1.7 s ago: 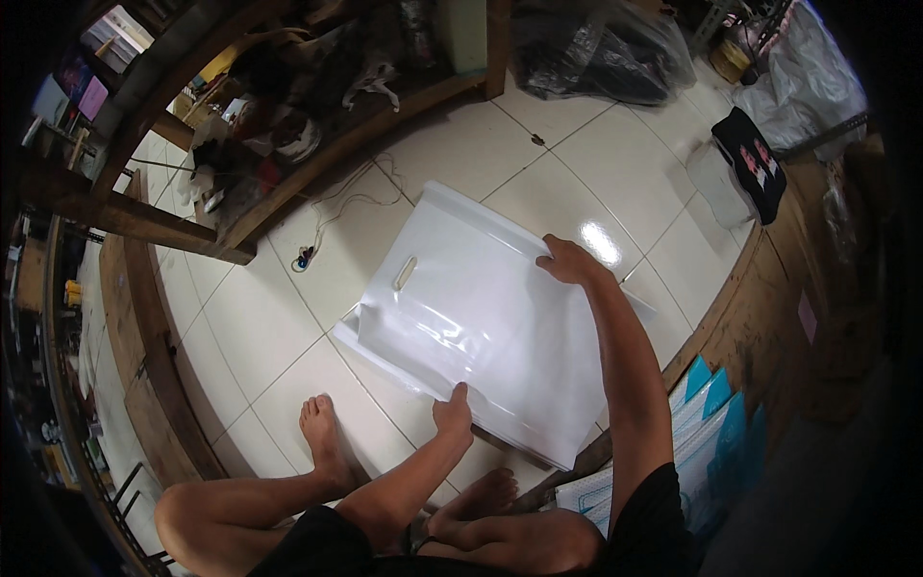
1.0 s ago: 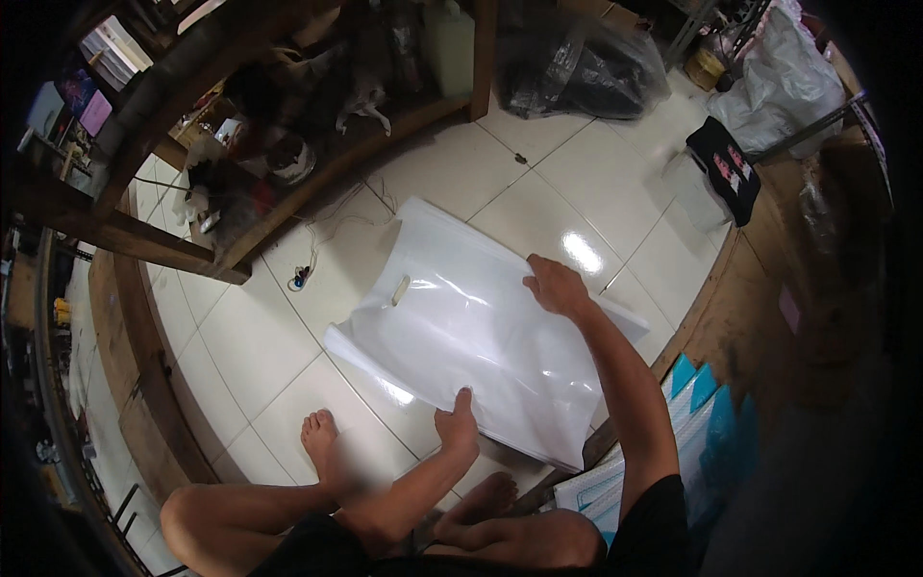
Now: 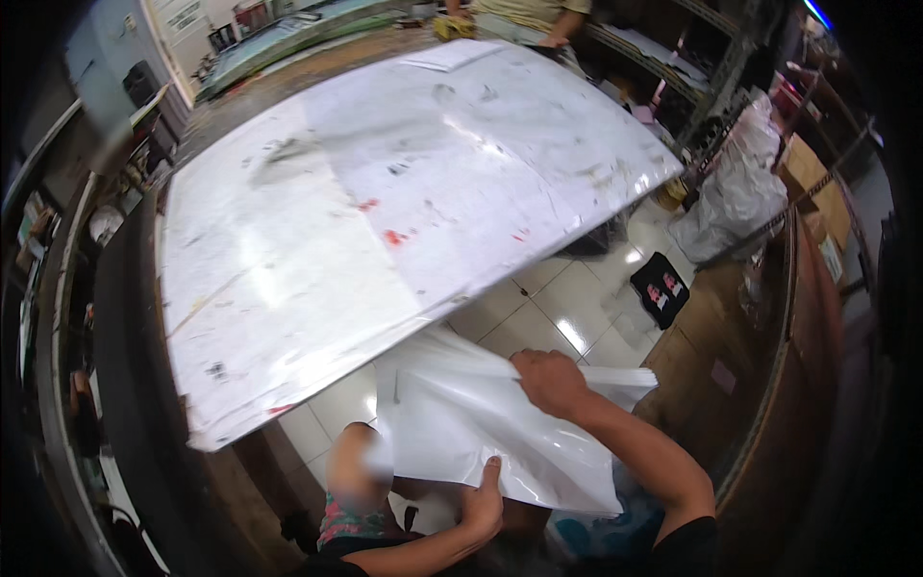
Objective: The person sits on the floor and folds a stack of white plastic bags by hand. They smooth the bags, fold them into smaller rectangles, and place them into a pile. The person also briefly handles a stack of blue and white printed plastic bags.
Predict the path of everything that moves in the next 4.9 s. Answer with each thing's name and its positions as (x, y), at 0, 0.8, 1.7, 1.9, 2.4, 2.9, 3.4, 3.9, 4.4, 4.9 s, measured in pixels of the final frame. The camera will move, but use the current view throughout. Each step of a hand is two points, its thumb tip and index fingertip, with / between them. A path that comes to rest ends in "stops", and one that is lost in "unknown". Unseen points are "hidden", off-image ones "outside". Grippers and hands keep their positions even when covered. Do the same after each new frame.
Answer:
stack of white plastic bags: (490, 421) (258, 501) (185, 534) (165, 523) (86, 421) (252, 205) (320, 202) (328, 213) (352, 225) (321, 182)
left hand: (495, 459)/(492, 452) (295, 520)/(308, 515) (201, 571)/(211, 564) (182, 572)/(194, 562) (101, 506)/(126, 489) (296, 219)/(330, 224) (408, 204)/(431, 220) (413, 235)/(445, 247) (288, 254)/(327, 271) (211, 260)/(188, 271)
right hand: (523, 376)/(522, 369) (268, 463)/(262, 454) (148, 493)/(147, 491) (126, 478)/(127, 475) (62, 325)/(70, 310) (277, 93)/(286, 83) (320, 101)/(321, 98) (327, 115)/(327, 116) (331, 115)/(328, 108) (367, 73)/(376, 59)

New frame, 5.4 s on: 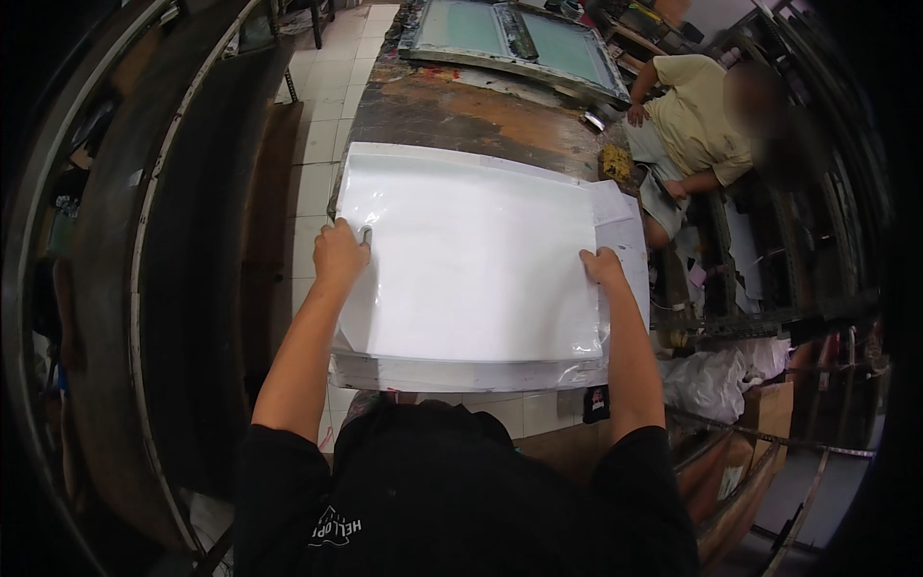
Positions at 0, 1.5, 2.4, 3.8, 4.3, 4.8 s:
stack of white plastic bags: (476, 263) (477, 260) (474, 275) (478, 202) hidden hidden
left hand: (364, 241)/(342, 233) (365, 241)/(350, 234) (467, 182)/(461, 162) (415, 442)/(412, 436) (439, 477)/(441, 469) (452, 473)/(452, 469)
right hand: (581, 253)/(595, 258) (590, 251)/(603, 247) (465, 359)/(465, 355) (409, 483)/(405, 484) (424, 495)/(411, 496) (426, 490)/(426, 488)

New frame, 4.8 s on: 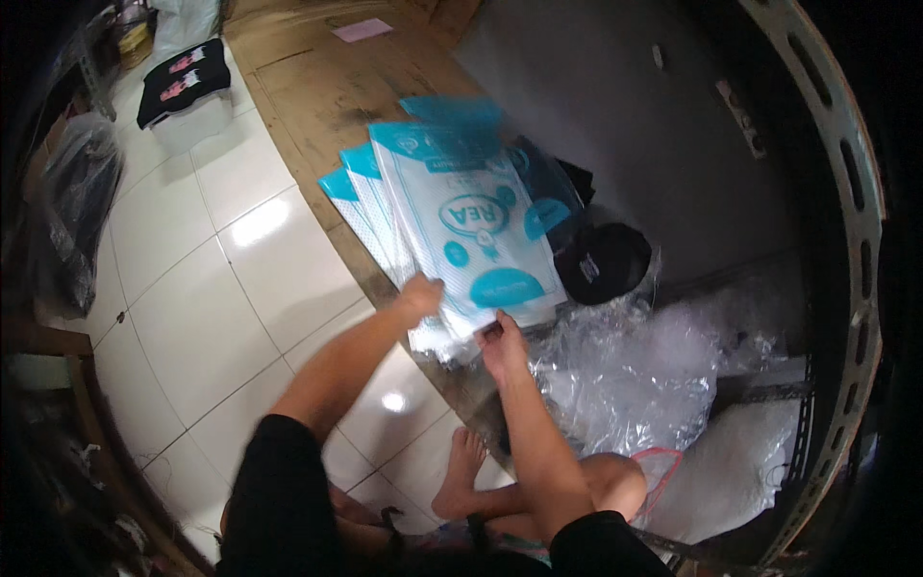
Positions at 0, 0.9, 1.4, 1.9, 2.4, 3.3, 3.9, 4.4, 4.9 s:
stack of white plastic bags: (469, 231) (244, 328) (219, 342) (206, 353) (198, 387) (216, 357) (214, 364) (232, 380) (235, 382)
clear and blue printed plastic wrapper: (469, 221) (244, 318) (225, 330) (215, 339) (215, 366) (228, 352) (226, 356) (239, 370) (240, 373)
left hand: (436, 284)/(427, 285) (206, 409)/(205, 405) (282, 451)/(282, 445) (283, 447)/(282, 442) (259, 464)/(257, 460) (255, 468)/(254, 469) (250, 477)/(248, 478) (233, 462)/(235, 459) (247, 455)/(230, 455)
right hand: (498, 316)/(492, 315) (348, 407)/(350, 414) (318, 417)/(309, 413) (288, 423)/(293, 417) (260, 498)/(256, 491) (251, 227)/(258, 226) (254, 227)/(263, 226) (302, 234)/(306, 237) (302, 230)/(308, 230)

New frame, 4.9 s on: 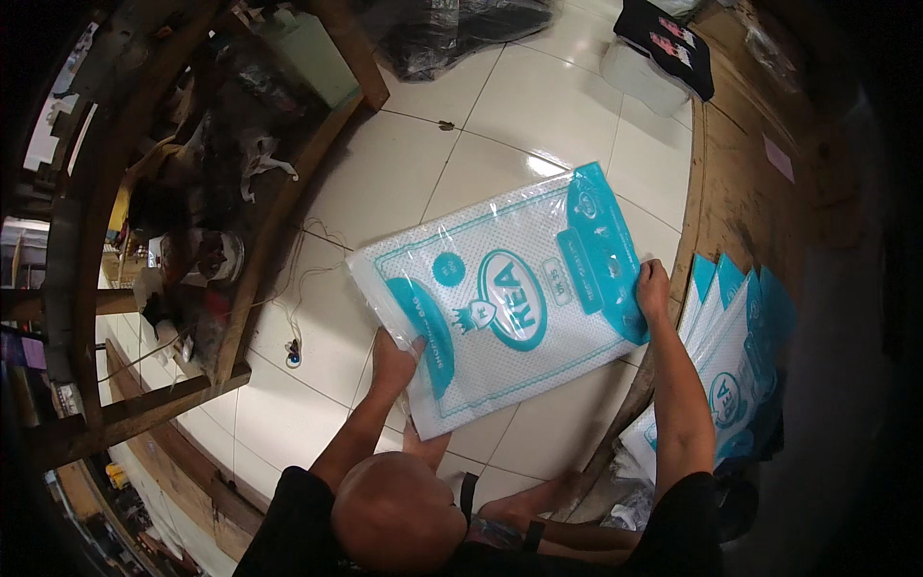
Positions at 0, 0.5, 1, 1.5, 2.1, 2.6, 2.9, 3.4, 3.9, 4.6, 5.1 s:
stack of white plastic bags: (500, 300) (505, 300) (500, 304) (505, 303) (477, 309) (479, 303) (482, 298) (487, 298) (487, 302) stops
clear and blue printed plastic wrapper: (508, 297) (510, 297) (506, 299) (534, 295) (709, 259) (791, 398) (785, 387) (738, 390) stops
left hand: (421, 341)/(404, 321) (420, 344)/(404, 323) (424, 349)/(392, 326) (401, 341)/(397, 325) (362, 338)/(363, 327) (360, 334)/(370, 332) (365, 331)/(372, 325) (368, 331)/(373, 323) (378, 332)/(377, 318) (381, 329)/(379, 316) (384, 327)/(380, 312)
right hand: (646, 262)/(646, 265) (649, 260)/(645, 266) (647, 259)/(645, 270) (646, 258)/(645, 266) (834, 261)/(830, 262) (756, 482)/(760, 487) (736, 478)/(746, 474) (622, 296)/(639, 277) (595, 279)/(613, 266) (599, 281)/(603, 267) (589, 287)/(587, 281)

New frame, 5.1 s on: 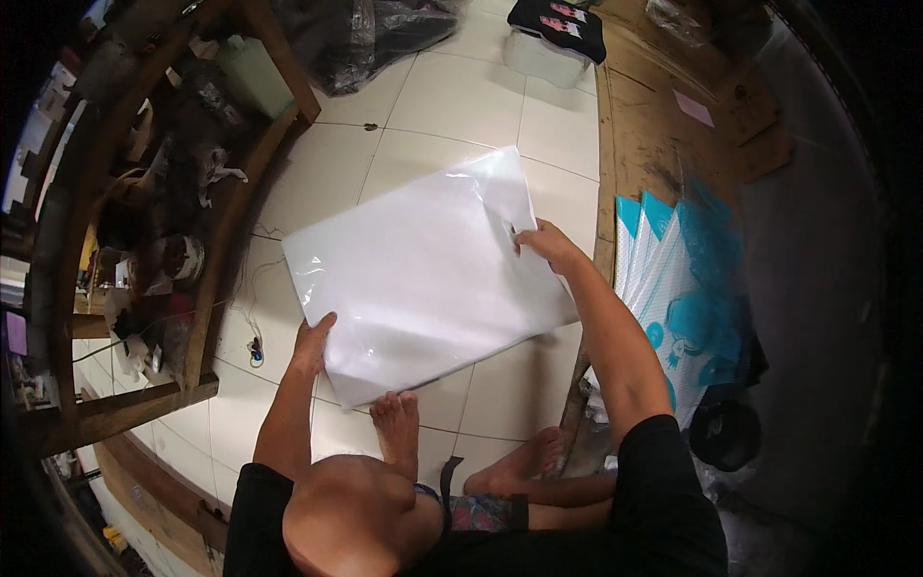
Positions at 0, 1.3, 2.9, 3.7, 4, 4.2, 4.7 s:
stack of white plastic bags: (430, 274) (405, 307) (403, 311) (404, 311) (398, 310) (407, 309) (406, 308)
left hand: (334, 317)/(330, 307) (472, 304)/(474, 301) (463, 312)/(462, 301) stops
right hand: (515, 241)/(513, 237) (456, 337)/(470, 317) (481, 313)/(488, 305) (499, 298)/(497, 295) (470, 316)/(474, 306) (494, 301)/(493, 295) (492, 302)/(492, 293)

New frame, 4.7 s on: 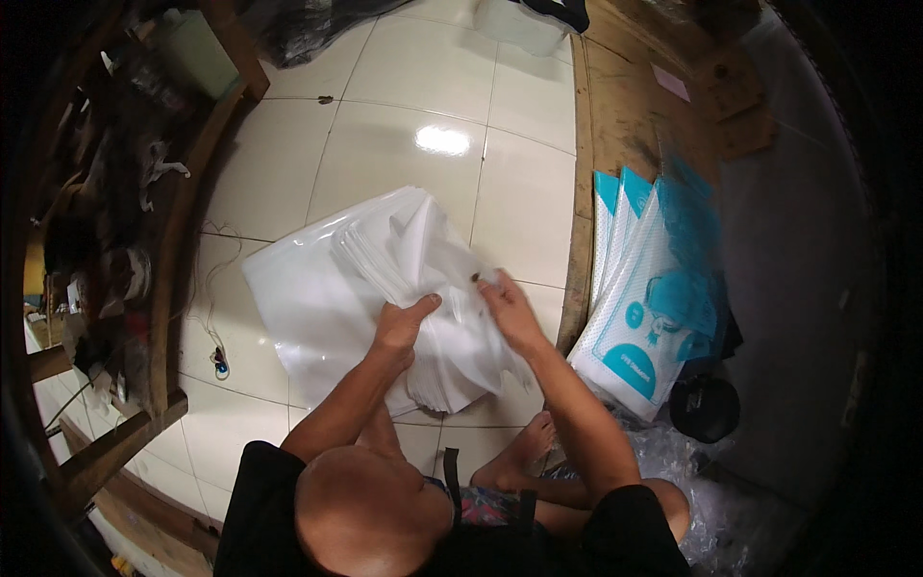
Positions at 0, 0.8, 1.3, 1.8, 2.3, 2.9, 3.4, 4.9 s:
right hand: (472, 290)/(470, 278) (480, 284)/(477, 276) (469, 295)/(468, 282) (448, 304)/(455, 284) (461, 298)/(461, 285) (487, 283)/(481, 278) (473, 291)/(475, 281) (458, 307)/(464, 289)

